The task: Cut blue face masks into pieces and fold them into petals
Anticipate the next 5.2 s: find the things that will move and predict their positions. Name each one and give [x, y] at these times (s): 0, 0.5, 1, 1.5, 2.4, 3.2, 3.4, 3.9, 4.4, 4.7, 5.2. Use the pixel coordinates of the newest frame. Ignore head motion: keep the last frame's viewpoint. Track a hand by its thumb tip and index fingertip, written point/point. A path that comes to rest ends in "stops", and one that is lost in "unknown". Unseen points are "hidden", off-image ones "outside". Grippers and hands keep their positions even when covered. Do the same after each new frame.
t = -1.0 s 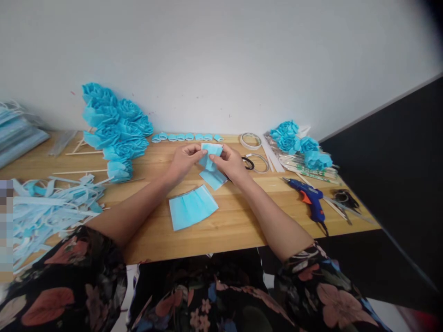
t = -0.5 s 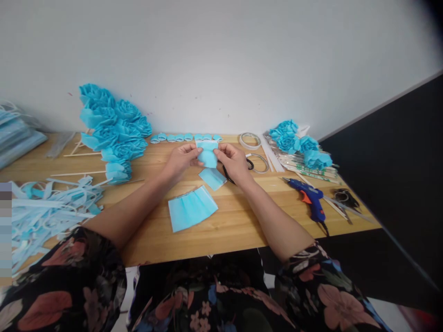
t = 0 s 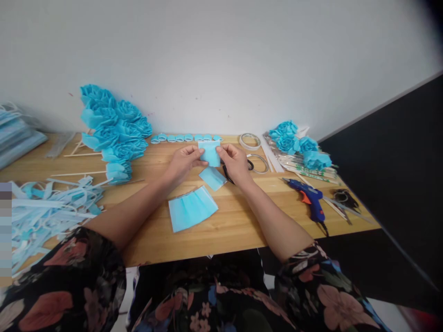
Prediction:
small blue mask pieces stack: [210, 153] [208, 153] [205, 151] [201, 148] [208, 155] [213, 157] [213, 156] [205, 153] [212, 159] [213, 160] [215, 162]
left hand: [207, 150]/[203, 155] [207, 148]/[203, 152] [206, 151]/[205, 149] [201, 147]/[200, 147] [211, 154]/[208, 152] [212, 154]/[204, 163] [212, 154]/[204, 163] [205, 150]/[205, 150] [214, 155]/[210, 158] [201, 142]/[208, 159] [208, 148]/[209, 162]
right hand: [217, 147]/[218, 155] [208, 156]/[214, 158] [213, 152]/[213, 155] [220, 146]/[218, 151] [232, 165]/[235, 140] [219, 147]/[224, 157] [221, 147]/[226, 157] [242, 138]/[241, 147] [218, 154]/[218, 155] [218, 154]/[217, 154] [221, 152]/[222, 147]

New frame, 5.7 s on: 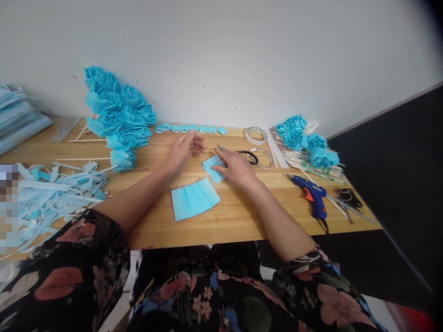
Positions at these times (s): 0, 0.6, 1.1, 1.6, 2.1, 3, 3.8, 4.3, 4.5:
small blue mask pieces stack: [213, 165] [226, 149] [217, 149] [218, 149] [211, 146] [223, 144] [218, 150] [225, 142] [227, 144]
small blue mask piece: [217, 175] [224, 150] hidden hidden hidden hidden hidden hidden hidden
left hand: [194, 124]/[203, 140] [206, 131]/[217, 142] [217, 149]/[211, 151] [215, 143]/[209, 151] [209, 139]/[202, 148] [210, 137]/[203, 149] [213, 142]/[207, 150] [207, 134]/[206, 145] [206, 133]/[204, 144]
right hand: [215, 166]/[213, 153] [225, 146]/[226, 133] [218, 149]/[221, 134] [223, 147]/[222, 146] [240, 136]/[239, 138] [240, 136]/[239, 138] [223, 147]/[224, 145] [238, 137]/[238, 137] [240, 137]/[238, 135]

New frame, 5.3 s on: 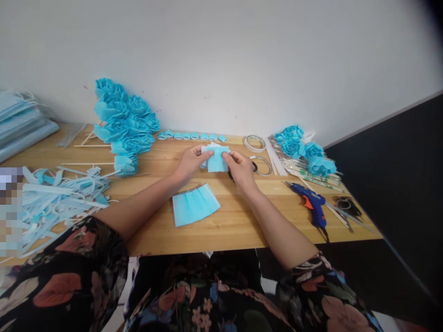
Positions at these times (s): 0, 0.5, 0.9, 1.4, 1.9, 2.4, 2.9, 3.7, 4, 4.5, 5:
small blue mask pieces stack: [217, 158] [219, 155] [217, 154] [219, 155] [218, 158] [216, 158] [213, 153] stops
left hand: [217, 152]/[213, 154] [213, 149]/[212, 152] [205, 146]/[206, 147] [215, 147]/[213, 150] [218, 153]/[217, 157] [218, 153]/[219, 152] [214, 148]/[215, 150] [212, 147]/[212, 147] [210, 144]/[210, 146] [206, 142]/[206, 146] [213, 147]/[214, 149]
right hand: [223, 153]/[222, 160] [229, 150]/[227, 150] [228, 150]/[225, 148] [225, 151]/[224, 151] [224, 151]/[223, 157] [225, 151]/[223, 147] [238, 142]/[229, 149] [215, 147]/[217, 146] [227, 138]/[232, 148] [218, 147]/[218, 149] [216, 149]/[217, 150]

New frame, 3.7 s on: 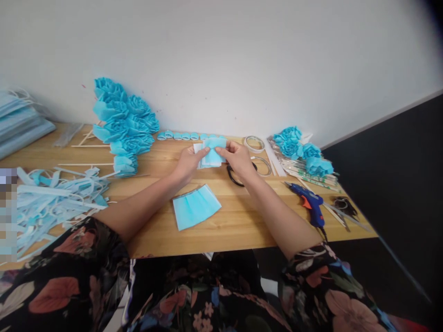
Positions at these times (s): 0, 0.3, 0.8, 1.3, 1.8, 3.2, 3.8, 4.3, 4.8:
right hand: [215, 148]/[218, 147] [227, 139]/[232, 149] [218, 148]/[218, 150] [217, 149]/[217, 151] [223, 147]/[221, 149] [219, 149]/[221, 148] [217, 150]/[219, 149] [219, 148]/[221, 146] [226, 144]/[225, 144]

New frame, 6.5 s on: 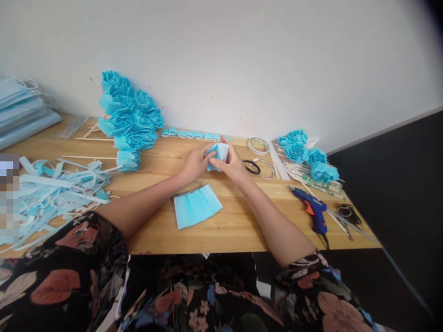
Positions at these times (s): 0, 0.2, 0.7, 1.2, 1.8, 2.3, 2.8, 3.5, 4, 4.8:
small blue mask pieces stack: [218, 156] [217, 155] [217, 153] [210, 148] [219, 160] [235, 181] stops
large pleated blue mask piece: [197, 206] [197, 206] [197, 206] [197, 206] [197, 206] [198, 207] [186, 173] [186, 173] [186, 173] [209, 161]
black scissors: [250, 167] [250, 167] [250, 167] [250, 167] [347, 171] [291, 180] [353, 182] [278, 176] [274, 169] [274, 169]
left hand: [216, 152]/[220, 151] [216, 152]/[219, 142] [221, 146]/[219, 150] [212, 141]/[210, 147] [225, 155]/[217, 160] [216, 186]/[216, 174] [242, 208]/[249, 191] [305, 328]/[305, 312] unknown
right hand: [212, 158]/[219, 137] [219, 152]/[222, 137] [223, 148]/[224, 134] [237, 170]/[234, 161] [328, 171]/[323, 153] [280, 181]/[280, 168] [328, 180]/[328, 165] [268, 176]/[269, 166] [225, 163]/[223, 165] [218, 146]/[220, 152]

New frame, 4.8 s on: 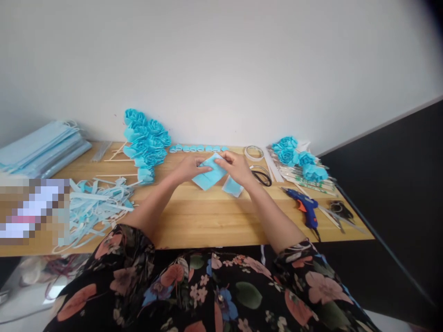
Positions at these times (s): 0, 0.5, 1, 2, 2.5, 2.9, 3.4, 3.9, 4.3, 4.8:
large pleated blue mask piece: [210, 172] [213, 159] [206, 163] [230, 154] [209, 160] [216, 174] [215, 171] [218, 168] [216, 173] [212, 168]
large pleated blue mask piece: hidden hidden hidden [199, 194] [200, 226] stops
left hand: [214, 169]/[212, 167] [204, 153]/[201, 155] [199, 153]/[198, 156] [207, 174]/[213, 175] [207, 156]/[208, 160] [216, 167]/[212, 172] [215, 166]/[211, 169] [210, 161]/[205, 166] [213, 166]/[211, 163] [211, 160]/[210, 161]
right hand: [216, 160]/[218, 163] [226, 154]/[225, 145] [212, 174]/[210, 157] [236, 151]/[231, 149] [218, 164]/[218, 149] [221, 161]/[221, 162] [224, 159]/[224, 165] [232, 154]/[231, 161] [225, 159]/[223, 163] [211, 170]/[212, 164]

